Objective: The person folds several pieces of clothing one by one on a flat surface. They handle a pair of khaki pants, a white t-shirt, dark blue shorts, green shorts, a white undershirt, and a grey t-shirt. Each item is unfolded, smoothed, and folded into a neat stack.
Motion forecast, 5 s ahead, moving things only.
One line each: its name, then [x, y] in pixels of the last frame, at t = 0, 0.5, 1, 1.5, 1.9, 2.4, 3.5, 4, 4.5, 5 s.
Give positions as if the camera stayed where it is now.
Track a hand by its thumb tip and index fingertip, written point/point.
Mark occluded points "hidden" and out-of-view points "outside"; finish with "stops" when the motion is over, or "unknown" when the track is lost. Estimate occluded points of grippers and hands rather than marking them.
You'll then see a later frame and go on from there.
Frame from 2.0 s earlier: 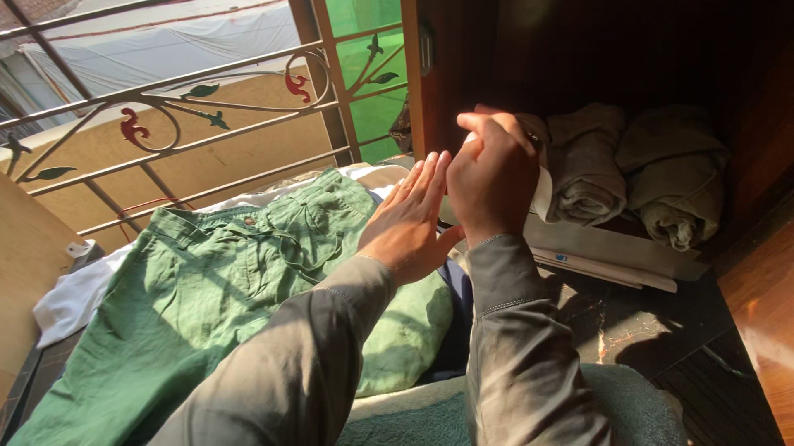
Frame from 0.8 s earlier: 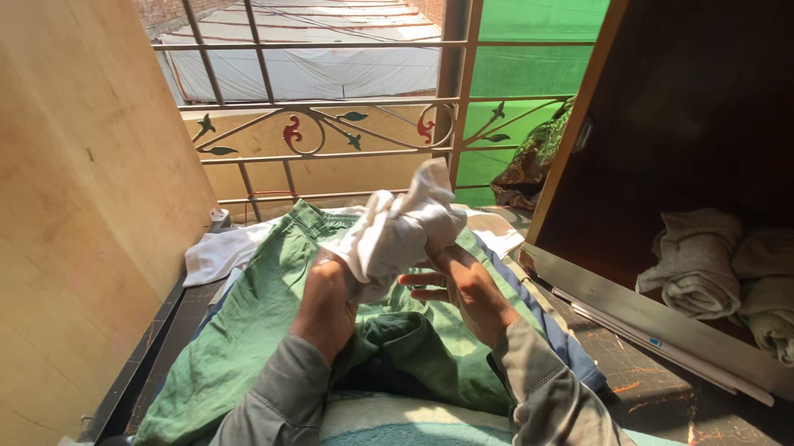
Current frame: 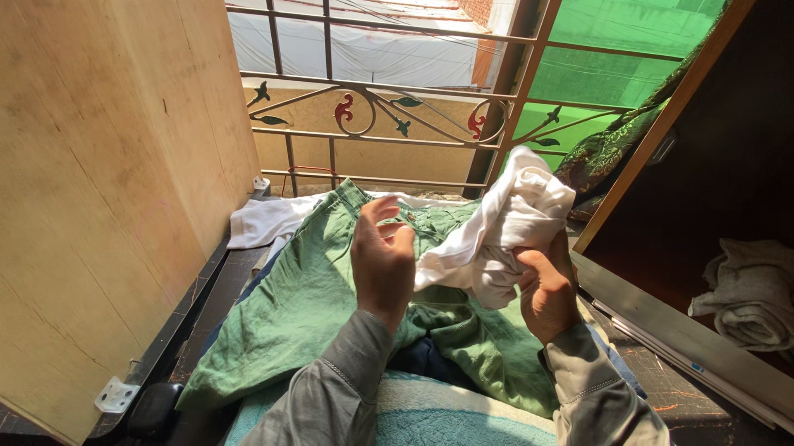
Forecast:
white t-shirt: [511, 232] [498, 250] [494, 277] [454, 261] [467, 275] [487, 264] [459, 284] [490, 269] [492, 258] [477, 273]
left hand: [403, 230]/[394, 205] [437, 254]/[431, 235] [453, 268]/[449, 229] [406, 230]/[424, 235] [405, 226]/[430, 246] [444, 275]/[446, 212] [430, 238]/[436, 242] [455, 235]/[436, 244] [482, 277]/[481, 263] [495, 274]/[469, 249]
right hand: [524, 255]/[533, 206] [519, 262]/[521, 227] [524, 246]/[497, 236] [511, 266]/[500, 215] [489, 274]/[492, 230] [542, 233]/[520, 225] [489, 263]/[482, 253] [536, 234]/[517, 221] [549, 223]/[521, 213] [508, 238]/[480, 232]

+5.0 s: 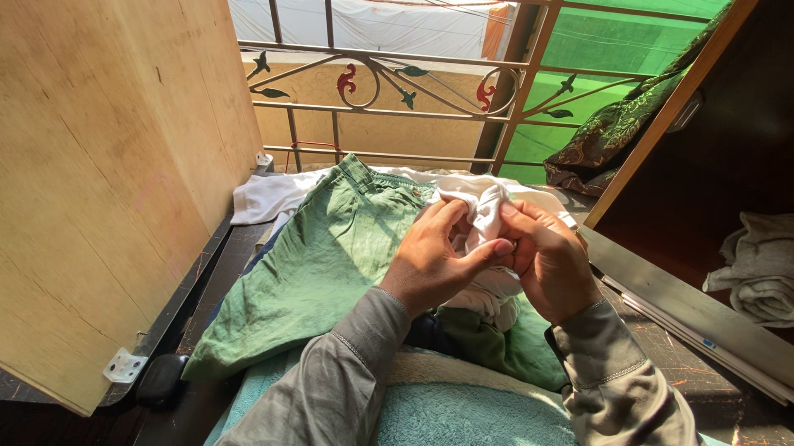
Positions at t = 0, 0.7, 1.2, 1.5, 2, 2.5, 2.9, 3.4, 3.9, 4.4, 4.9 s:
white t-shirt: [484, 242] [487, 230] [491, 246] [452, 240] [470, 241] [488, 149] [465, 190] [498, 187] [401, 107] [414, 271] [419, 275]
left hand: [502, 243]/[476, 218] [402, 197]/[412, 173] [382, 206]/[368, 190] [323, 165]/[320, 171] [345, 176]/[355, 170] [357, 130]/[291, 81] [370, 165]/[301, 98] [364, 165]/[240, 103] outside [370, 253]/[337, 224] [375, 249]/[363, 230]
right hand: [517, 206]/[488, 200] [604, 185]/[571, 182] [640, 172]/[608, 176] [574, 221]/[570, 182] [617, 225]/[610, 214] [687, 165]/[717, 126] [586, 167]/[627, 142] [602, 201]/[718, 124] [589, 102]/outside [474, 249]/[503, 221] [476, 255]/[475, 243]

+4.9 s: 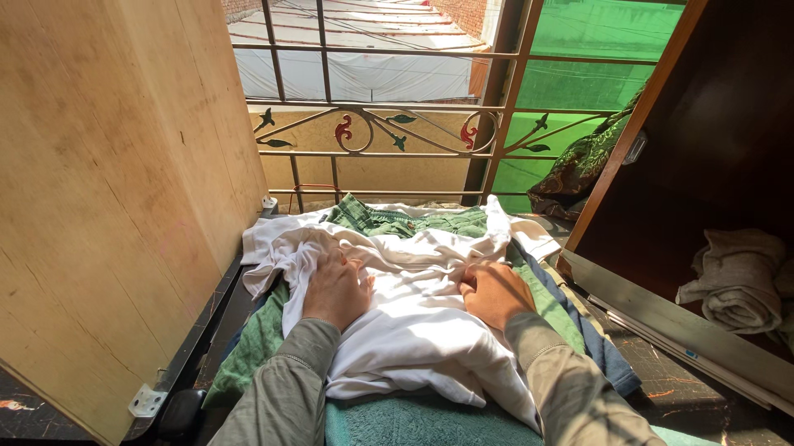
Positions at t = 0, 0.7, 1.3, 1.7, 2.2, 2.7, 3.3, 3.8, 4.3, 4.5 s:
white t-shirt: [412, 304] [407, 306] [406, 306] [412, 307] [410, 305] [406, 305] [410, 353] stops
left hand: [372, 281]/[361, 264] [375, 280]/[352, 248] [378, 286]/[355, 256] [374, 275]/[351, 243] [379, 283]/[358, 255] [377, 283]/[355, 252] [419, 277]/[402, 239] [640, 312]/[632, 251] outside [792, 351]/outside
right hand: [465, 283]/[464, 271] [445, 286]/[465, 236] [442, 296]/[457, 274] [464, 269]/[479, 255] [450, 299]/[459, 262] [460, 290]/[468, 257] [564, 265]/[576, 246] [707, 253]/[725, 242] outside outside

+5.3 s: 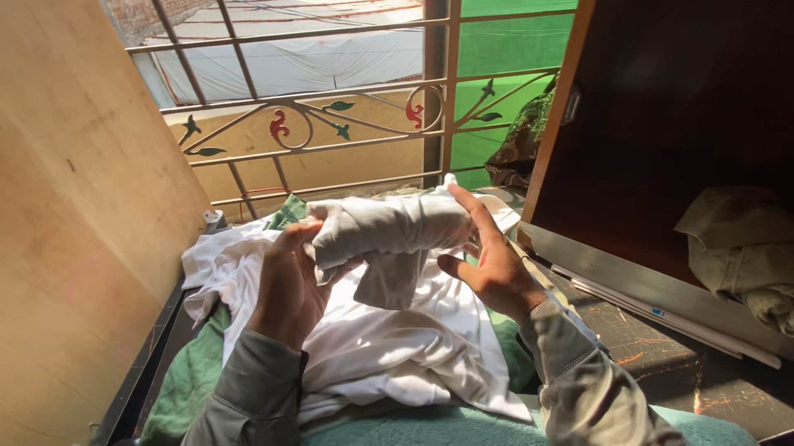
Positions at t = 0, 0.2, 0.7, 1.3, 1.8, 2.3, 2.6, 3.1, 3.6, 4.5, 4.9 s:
grey drawstring shorts: [391, 235] [396, 248] [381, 234] [412, 247] [398, 246] [381, 248] [379, 254] [393, 246] [408, 253] [386, 251] [398, 246]
left hand: [313, 221]/[340, 210] [301, 232]/[332, 231] [252, 226]/[298, 250] [326, 276]/[307, 214] [322, 244]/[318, 242] [282, 236]/[305, 236] [290, 238]/[311, 253] [287, 235]/[302, 258] [338, 271]/[332, 221] [339, 259]/[333, 231] [353, 270]/[346, 232]
right hand: [445, 256]/[451, 186] [423, 274]/[424, 207] [406, 210]/[395, 201] [433, 220]/[420, 217] [424, 233]/[416, 212] [380, 269]/[412, 195] [375, 272]/[376, 218] [404, 239]/[397, 225] [419, 222]/[405, 212] [352, 257]/[354, 243] [361, 254]/[370, 231]

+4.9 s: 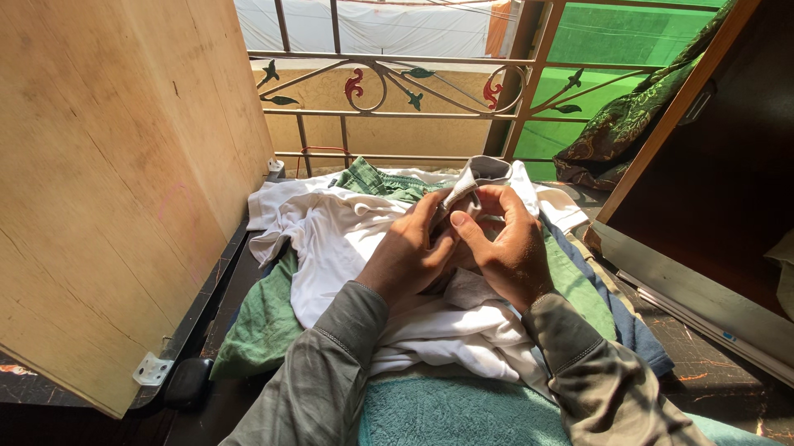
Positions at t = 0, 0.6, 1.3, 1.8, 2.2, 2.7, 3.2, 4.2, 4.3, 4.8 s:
grey drawstring shorts: [462, 223] [451, 223] [446, 217] [467, 175] [497, 143] [426, 218] stops
left hand: [449, 234]/[445, 195] [436, 208]/[431, 199] [335, 169]/[326, 161] [367, 164]/[327, 106] [384, 136]/[225, 70] [398, 213]/[350, 156] [400, 245]/[376, 213] [407, 253]/[375, 219] [406, 253]/[375, 218] [401, 238]/[371, 205]
right hand: [462, 219]/[472, 198] [455, 226]/[459, 191] [562, 176]/[573, 164] [587, 176]/[637, 117] [612, 157]/[785, 100] [469, 218]/[514, 164] [463, 246]/[474, 216] [489, 262]/[469, 225] [484, 265]/[470, 225] [470, 261]/[480, 227]

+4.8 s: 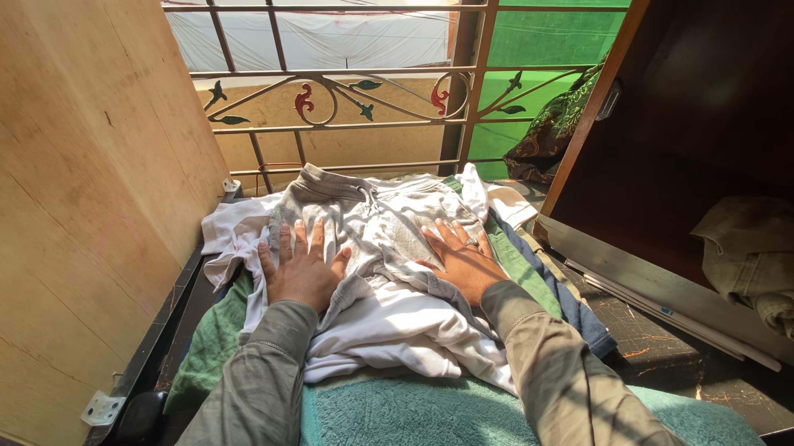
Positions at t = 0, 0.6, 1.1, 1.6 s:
left hand: [348, 250]/[318, 219] [476, 245]/[466, 196] [696, 283]/[716, 213] [771, 311]/outside
right hand: [415, 267]/[425, 233] [506, 236]/[519, 202] [743, 218]/[790, 192] outside

